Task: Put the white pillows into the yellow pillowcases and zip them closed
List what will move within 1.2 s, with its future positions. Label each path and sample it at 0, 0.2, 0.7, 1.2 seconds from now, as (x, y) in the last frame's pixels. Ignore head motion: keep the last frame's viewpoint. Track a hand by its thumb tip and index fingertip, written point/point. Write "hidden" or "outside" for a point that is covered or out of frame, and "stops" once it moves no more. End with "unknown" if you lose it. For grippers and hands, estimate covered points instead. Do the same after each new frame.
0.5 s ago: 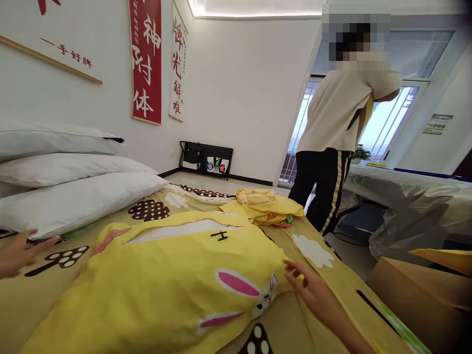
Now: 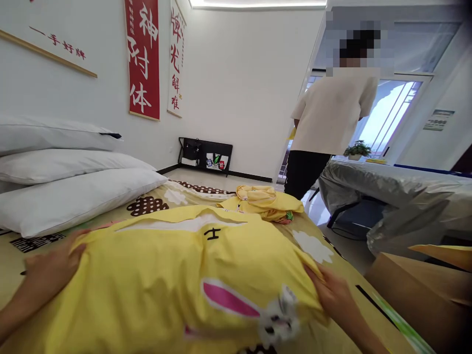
yellow rabbit-print pillowcase: (184, 280) (184, 282) (182, 289) (192, 292)
white pillow: (181, 225) (181, 232) (183, 258) (183, 263)

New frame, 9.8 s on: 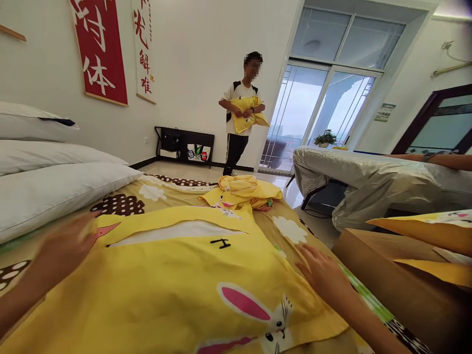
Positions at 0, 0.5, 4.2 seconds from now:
yellow rabbit-print pillowcase: (181, 285) (189, 288) (189, 244)
white pillow: (177, 233) (186, 239) (211, 289)
right hand: (293, 259)/(288, 246) (258, 278)/(254, 257) (341, 348)/(341, 349)

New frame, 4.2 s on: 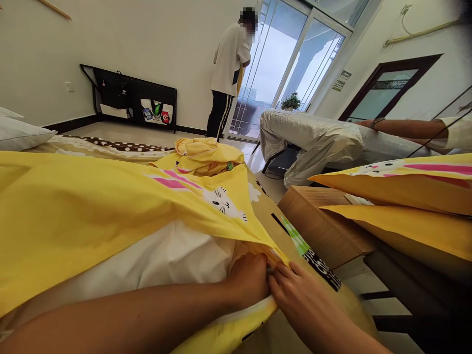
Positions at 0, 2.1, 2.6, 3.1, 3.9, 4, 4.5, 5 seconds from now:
yellow rabbit-print pillowcase: (125, 221) (119, 282) (129, 271) (124, 272) (111, 272) (105, 277) (120, 279) (101, 289)
white pillow: (151, 265) (117, 230) (128, 220) (128, 224) (117, 220) (120, 219) (134, 223) (114, 230)
left hand: (269, 277)/(269, 277) outside outside outside/(10, 254) (20, 224)/(56, 198) (52, 220)/(85, 204) (77, 233)/(87, 240) (4, 258)/outside
right hand: (271, 286)/(271, 286) (273, 245)/(269, 232) (210, 214)/(217, 205) (224, 208)/(217, 205) (196, 215)/(202, 194) (175, 206)/(177, 198) (181, 228)/(190, 238) (206, 233)/(204, 232)

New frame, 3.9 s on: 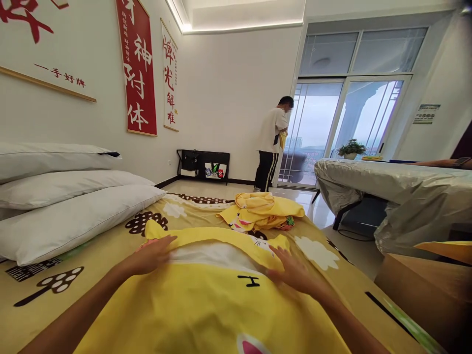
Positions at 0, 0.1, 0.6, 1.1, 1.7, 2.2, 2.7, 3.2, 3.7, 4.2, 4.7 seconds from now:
yellow rabbit-print pillowcase: (206, 300) (209, 300) (209, 311) (206, 310) (209, 322) (211, 332) (208, 335) (216, 297) (214, 275) (214, 289) (200, 288)
white pillow: (210, 256) (217, 255) (218, 262) (213, 263) (213, 259) (213, 256) (215, 261) (217, 267) (215, 260) (217, 260) (205, 258)
left hand: (175, 247)/(184, 234) (190, 247)/(198, 240) (191, 260)/(189, 268) (172, 265)/(160, 272) unknown
right hand: (266, 266)/(268, 246) (253, 251)/(251, 246) (253, 276)/(260, 292) (280, 286)/(276, 286) unknown

